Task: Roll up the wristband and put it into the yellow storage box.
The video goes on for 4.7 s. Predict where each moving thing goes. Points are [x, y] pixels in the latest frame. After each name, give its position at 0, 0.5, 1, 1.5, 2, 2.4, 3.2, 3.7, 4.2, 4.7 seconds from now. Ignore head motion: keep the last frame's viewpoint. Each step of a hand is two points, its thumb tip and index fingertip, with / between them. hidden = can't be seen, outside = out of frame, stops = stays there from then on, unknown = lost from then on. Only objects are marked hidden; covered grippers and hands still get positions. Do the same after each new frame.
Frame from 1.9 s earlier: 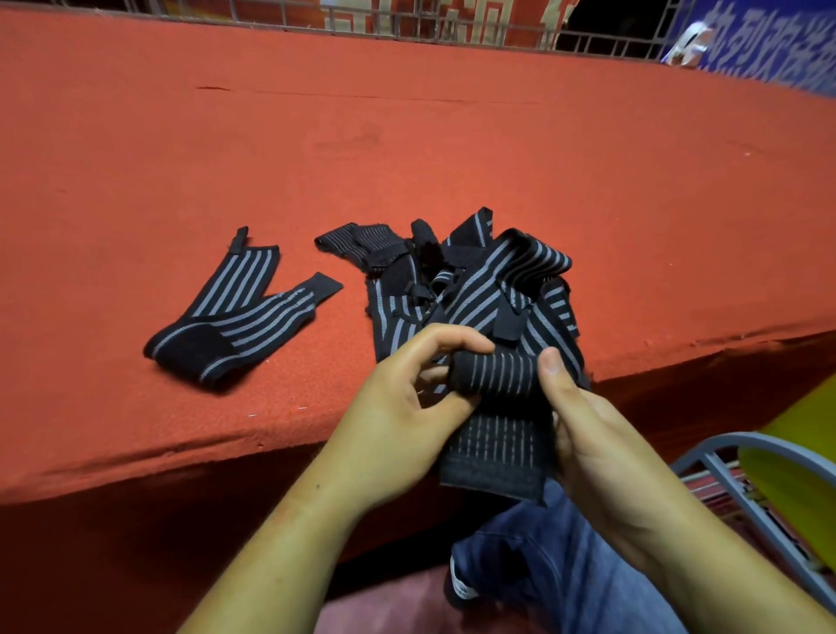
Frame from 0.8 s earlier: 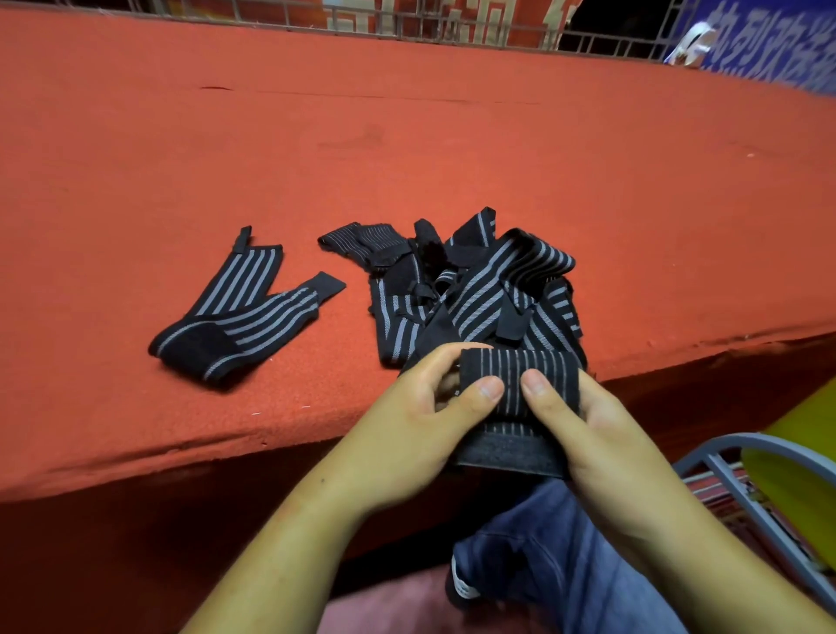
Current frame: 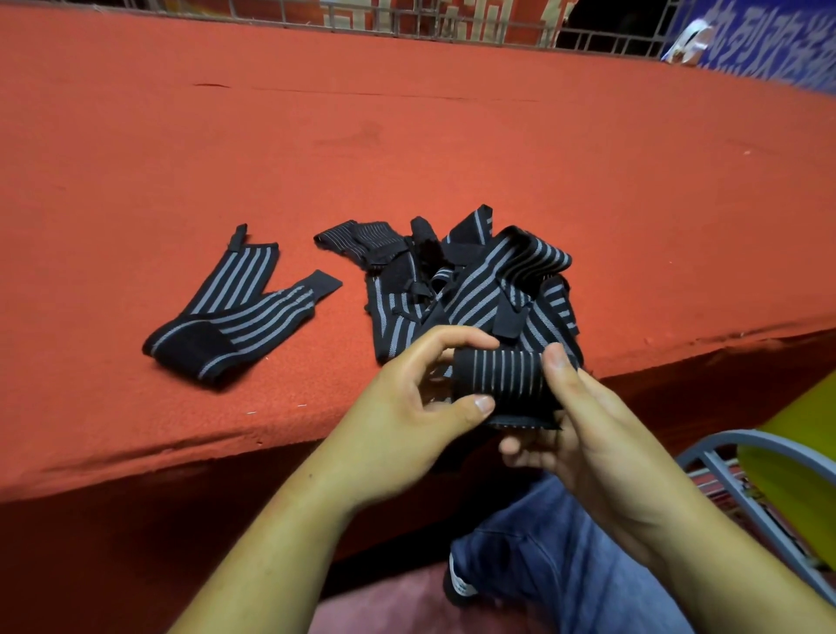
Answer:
rolled black pinstriped wristband: [503, 382] [512, 396] [595, 403] outside outside outside outside outside outside hidden
left hand: [484, 402]/[496, 350] [495, 396]/[499, 361] [583, 411]/[589, 365] outside outside outside outside outside outside outside
right hand: [554, 351]/[492, 357] [513, 418]/[511, 366] [592, 404]/[591, 374] outside outside outside outside outside outside outside

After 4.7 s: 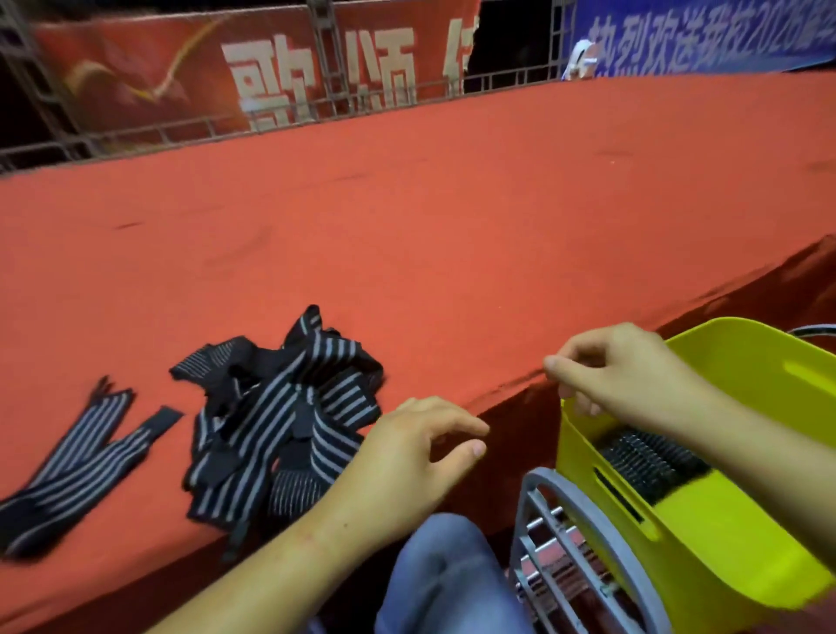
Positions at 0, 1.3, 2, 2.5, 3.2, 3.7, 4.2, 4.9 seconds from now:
long black pinstriped wristband: [219, 362] [219, 362] [213, 358] [174, 361] [106, 297] [111, 376] [119, 494] [147, 561]
left hand: [482, 445]/[490, 433] [132, 498]/[146, 475] [64, 546]/[90, 520] [52, 553]/[80, 529] [151, 426]/[136, 379] unknown
right hand: [544, 360]/[565, 391] [224, 405]/[242, 335] [200, 387]/[251, 345] [175, 362]/[183, 365] [94, 282]/[81, 294] unknown

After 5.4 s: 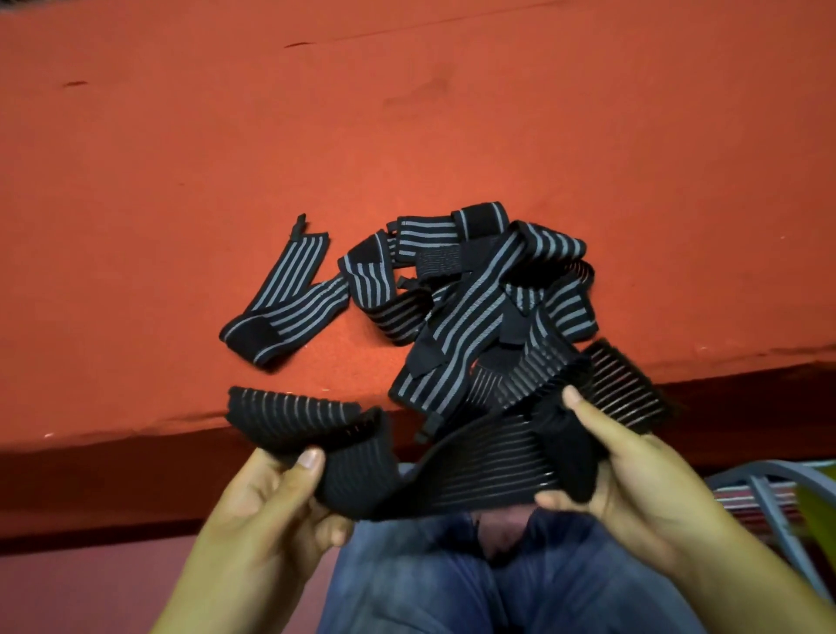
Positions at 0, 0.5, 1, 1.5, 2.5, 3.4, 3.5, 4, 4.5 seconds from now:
long black pinstriped wristband: [457, 464] [457, 436] [479, 475] [472, 480] outside outside outside outside outside
left hand: [345, 481]/[345, 413] [325, 435]/[358, 421] [431, 438]/[446, 414] [392, 445]/[408, 397] outside outside outside outside outside
right hand: [563, 398]/[529, 405] [574, 397]/[533, 392] [473, 451]/[447, 402] [445, 489]/[431, 421] outside outside outside outside outside

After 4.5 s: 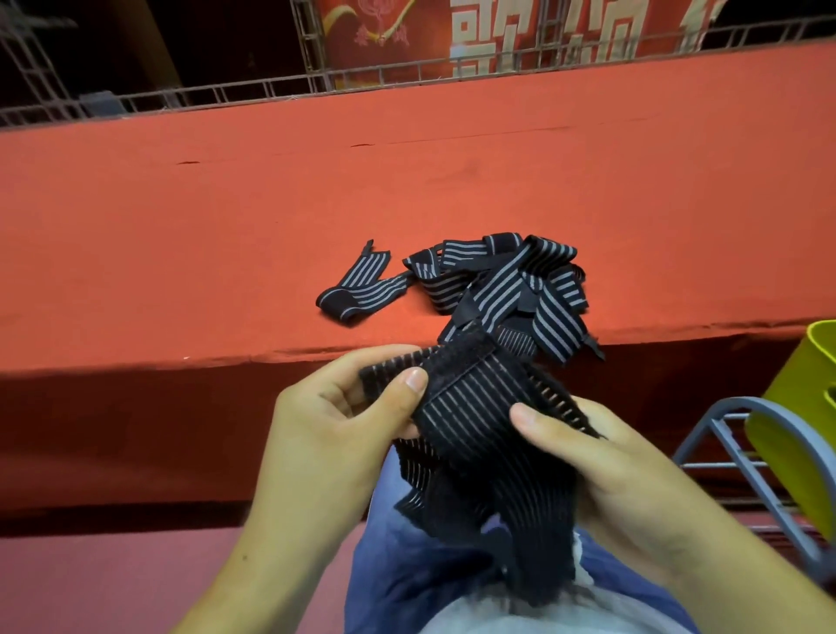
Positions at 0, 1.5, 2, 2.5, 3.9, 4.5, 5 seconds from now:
long black pinstriped wristband: [486, 438] [487, 438] [500, 409] [513, 381] [488, 430] [476, 439] [471, 436]
left hand: [416, 378]/[424, 357] [460, 396]/[443, 311] unknown
right hand: [506, 411]/[474, 417] [512, 353]/[484, 406] unknown

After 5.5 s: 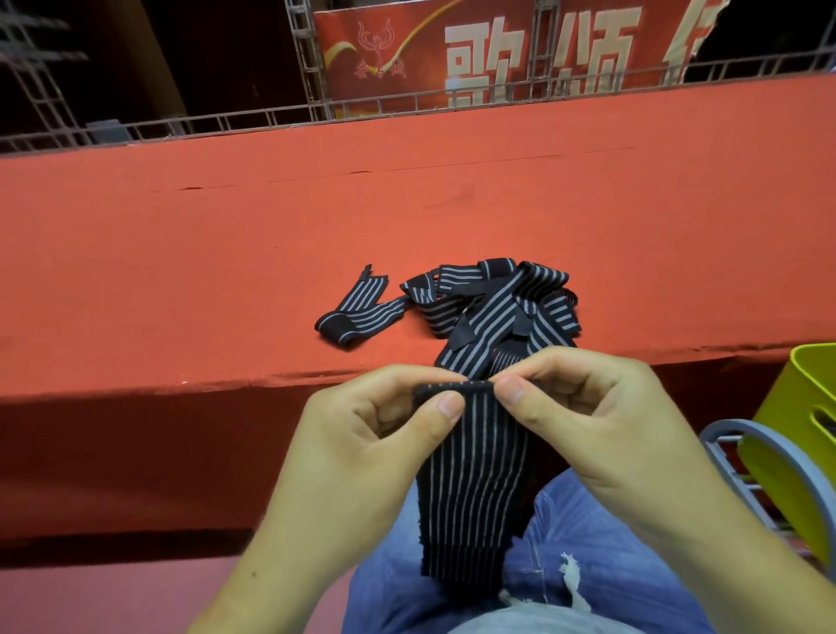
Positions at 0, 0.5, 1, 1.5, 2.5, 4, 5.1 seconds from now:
long black pinstriped wristband: [470, 457] [473, 456] [483, 457] [482, 453] [487, 449] [493, 444] [490, 439]
left hand: [456, 405]/[471, 386] [450, 394]/[463, 388] [450, 398]/[472, 381] [451, 420]/[464, 373] [454, 412]/[466, 371] [460, 415]/[474, 387] [470, 424]/[467, 357]
right hand: [506, 389]/[490, 389] [495, 413]/[466, 419] [502, 381]/[480, 388] [496, 379]/[477, 405] [529, 364]/[471, 426] [498, 375]/[477, 401] [509, 405]/[472, 395]

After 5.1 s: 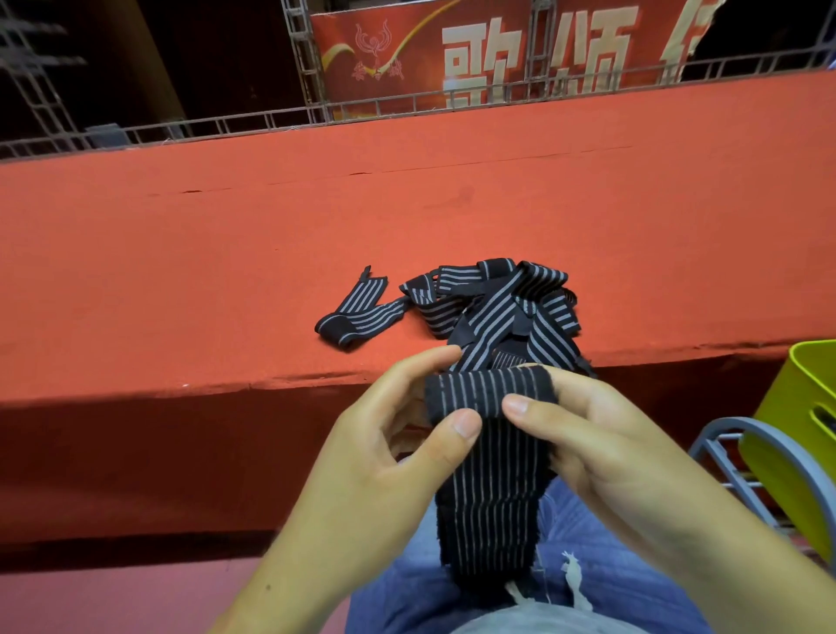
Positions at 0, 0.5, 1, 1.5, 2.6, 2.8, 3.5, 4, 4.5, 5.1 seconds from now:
long black pinstriped wristband: [490, 438] [480, 442] [496, 432] [491, 437] [484, 431] [496, 429] [493, 427] [501, 424] [490, 428] [498, 424]
left hand: [469, 423]/[466, 357] [451, 411]/[451, 337] [463, 418]/[479, 384] [459, 416]/[475, 380] [468, 416]/[453, 324] [468, 417]/[471, 358] [450, 407]/[465, 368] [481, 433]/[481, 352] [470, 414]/[468, 339] [465, 415]/[477, 376]
right hand: [508, 404]/[471, 395] [489, 400]/[463, 404] [506, 386]/[483, 399] [524, 374]/[461, 412] [492, 387]/[463, 392] [504, 380]/[478, 391] [537, 361]/[462, 397] [506, 380]/[466, 379] [498, 395]/[461, 391] [505, 386]/[476, 391]

